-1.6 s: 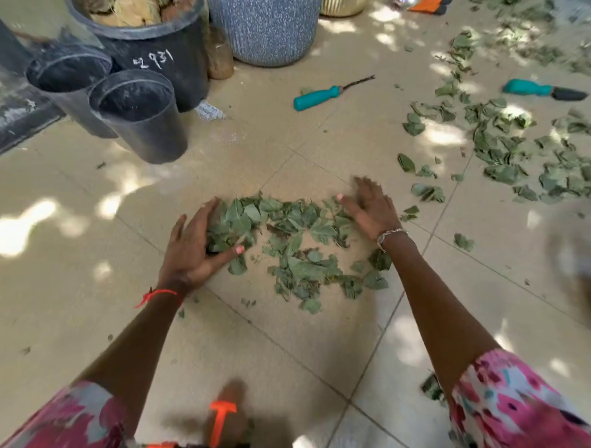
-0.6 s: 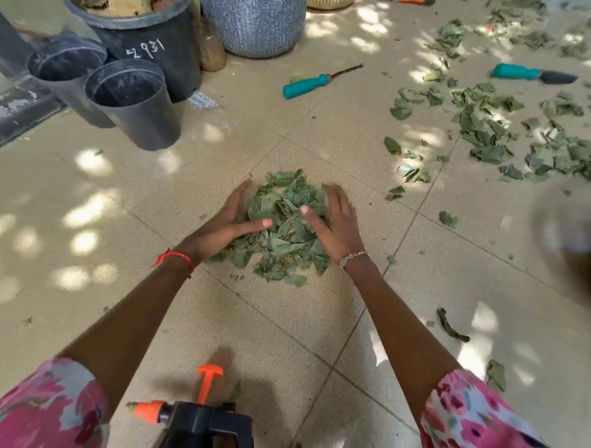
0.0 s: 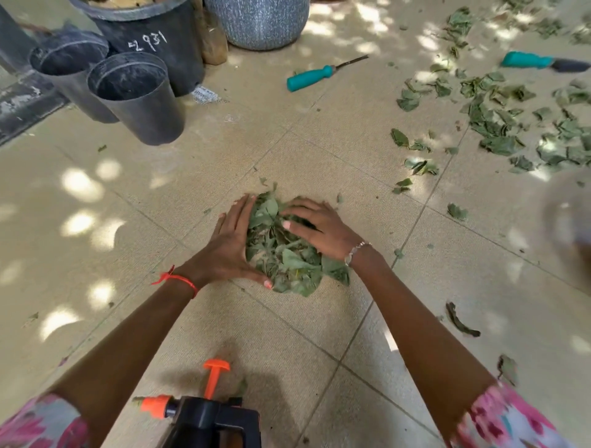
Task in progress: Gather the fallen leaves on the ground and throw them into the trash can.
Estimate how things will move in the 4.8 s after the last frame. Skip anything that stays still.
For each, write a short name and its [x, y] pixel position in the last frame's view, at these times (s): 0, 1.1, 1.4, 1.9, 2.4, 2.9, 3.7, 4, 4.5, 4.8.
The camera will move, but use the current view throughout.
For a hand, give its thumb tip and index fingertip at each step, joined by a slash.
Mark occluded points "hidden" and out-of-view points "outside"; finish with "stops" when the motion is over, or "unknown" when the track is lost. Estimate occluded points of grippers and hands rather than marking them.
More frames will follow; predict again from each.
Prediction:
bunch of green leaves: [286, 248] [293, 239] [290, 248] [270, 245] [207, 231] [192, 243] [192, 248] [195, 249] [217, 249] [236, 252]
left hand: [274, 286]/[253, 191] [302, 284]/[302, 204] [302, 268]/[308, 211] [293, 232]/[285, 223] [222, 222]/[214, 207] [204, 241]/[196, 226] [204, 244]/[199, 232] [206, 245]/[200, 233] [231, 244]/[226, 232] unknown
right hand: [284, 221]/[279, 207] [293, 265]/[295, 221] [305, 259]/[295, 231] [289, 267]/[275, 244] [298, 215]/[309, 190] [261, 180]/[270, 158] [297, 285]/[321, 238] [261, 292]/[304, 240] [471, 333]/[523, 337] unknown

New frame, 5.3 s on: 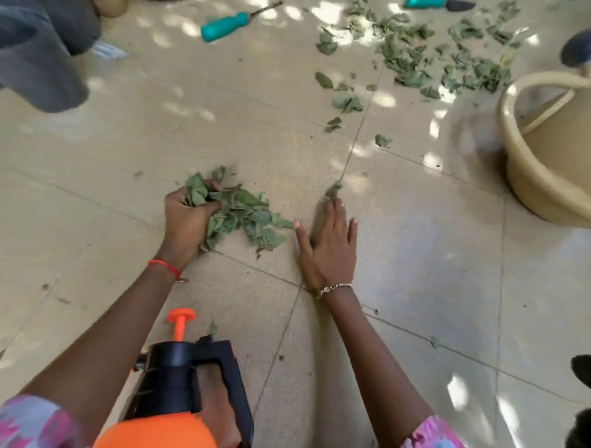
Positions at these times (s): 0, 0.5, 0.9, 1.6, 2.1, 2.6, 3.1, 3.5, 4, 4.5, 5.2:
bunch of green leaves: [212, 203] [212, 206] [195, 205] [160, 203] [161, 205] [162, 206] [178, 212] [197, 210] [193, 224] [181, 223] [174, 215]
left hand: [225, 205]/[222, 189] [224, 204]/[221, 190] [209, 198]/[206, 184] [175, 197]/[168, 184] [175, 198]/[167, 187] [173, 199]/[167, 189] [185, 207]/[184, 200] [213, 198]/[214, 197] [193, 193]/[210, 192] [191, 218]/[194, 198] [192, 225]/[187, 196]
right hand: [297, 222]/[329, 195] [296, 191]/[317, 165] [294, 195]/[302, 170] [195, 213]/[207, 169] [212, 281]/[227, 204] [185, 217]/[194, 193] [210, 213]/[224, 207] [203, 165]/[198, 177] [194, 210]/[199, 178] [185, 212]/[197, 163] [247, 188]/[241, 184]

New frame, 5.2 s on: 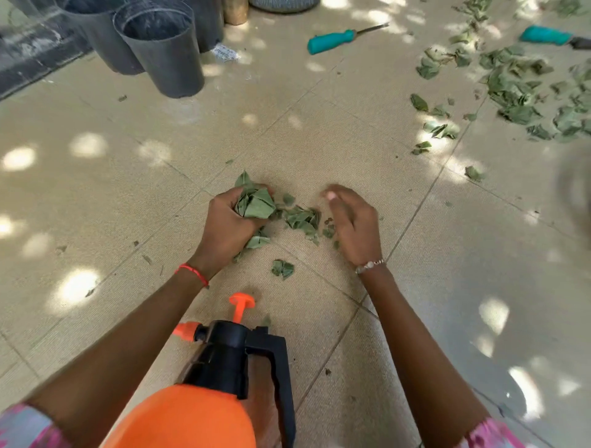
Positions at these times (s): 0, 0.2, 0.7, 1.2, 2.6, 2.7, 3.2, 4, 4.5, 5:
bunch of green leaves: [256, 205] [268, 210] [267, 219] [263, 218] hidden hidden hidden hidden hidden hidden
left hand: [269, 218]/[272, 189] [276, 219]/[283, 188] [269, 217]/[272, 197] [273, 225]/[278, 204] unknown
right hand: [329, 194]/[321, 188] [301, 224]/[312, 199] [257, 254]/[290, 200] [254, 252]/[280, 192] unknown

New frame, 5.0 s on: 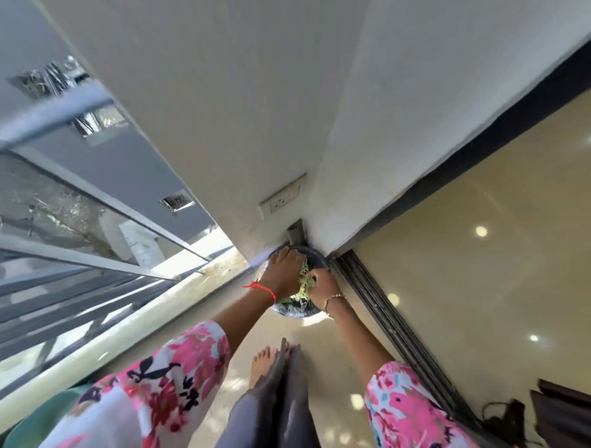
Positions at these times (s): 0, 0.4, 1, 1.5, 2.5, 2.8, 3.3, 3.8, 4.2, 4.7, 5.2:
left hand: [295, 277]/[302, 251] [269, 341]/[305, 288] outside outside outside outside outside outside outside outside outside
right hand: [312, 289]/[307, 276] [312, 365]/[322, 339] outside outside outside outside outside outside outside outside outside

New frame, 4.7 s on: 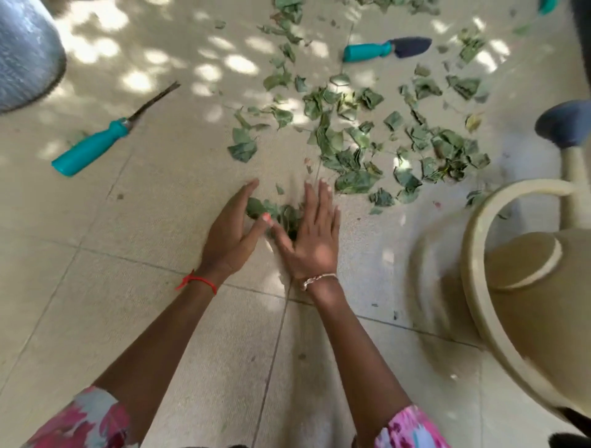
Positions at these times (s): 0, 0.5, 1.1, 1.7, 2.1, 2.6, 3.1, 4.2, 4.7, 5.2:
pile of green leaves: [282, 218] [285, 222] [294, 216] [296, 213] [299, 204] [301, 202] [293, 207] [299, 214] stops
left hand: [267, 213]/[256, 179] [296, 247]/[263, 180] [296, 251]/[265, 187] [290, 249]/[267, 183] [298, 255]/[261, 172] [288, 244]/[290, 151] [302, 261]/[265, 172] [282, 165]/[256, 130] [278, 159]/[249, 126] [278, 155]/[244, 124]
right hand: [270, 217]/[313, 178] [324, 213]/[339, 189] [388, 274]/[423, 270] [308, 226]/[338, 202] [313, 180]/[346, 147] [346, 194]/[375, 182] [333, 174]/[359, 157] [318, 123]/[317, 123] [284, 117]/[283, 118] [261, 129]/[255, 131]

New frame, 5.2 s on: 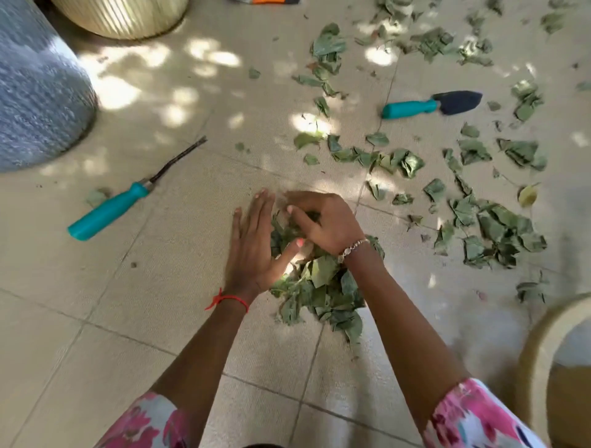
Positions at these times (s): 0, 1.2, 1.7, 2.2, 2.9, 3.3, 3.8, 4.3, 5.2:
pile of green leaves: [319, 277] [329, 274] [328, 272] [329, 275] [346, 273] [352, 272] [345, 271] [343, 279] [335, 309]
left hand: [304, 236]/[271, 191] [313, 254]/[296, 202] [319, 256]/[296, 206] [321, 262]/[295, 200] [356, 251]/[331, 196] [357, 250]/[330, 201] [353, 248]/[332, 197] [351, 247]/[334, 200] [335, 261]/[353, 242]
right hand: [288, 205]/[282, 200] [396, 243]/[399, 224] [422, 241]/[434, 238] [407, 229]/[429, 208] [424, 224]/[433, 208] [425, 197]/[434, 185] [371, 223]/[366, 208] [368, 227]/[350, 219] [339, 278]/[349, 256]

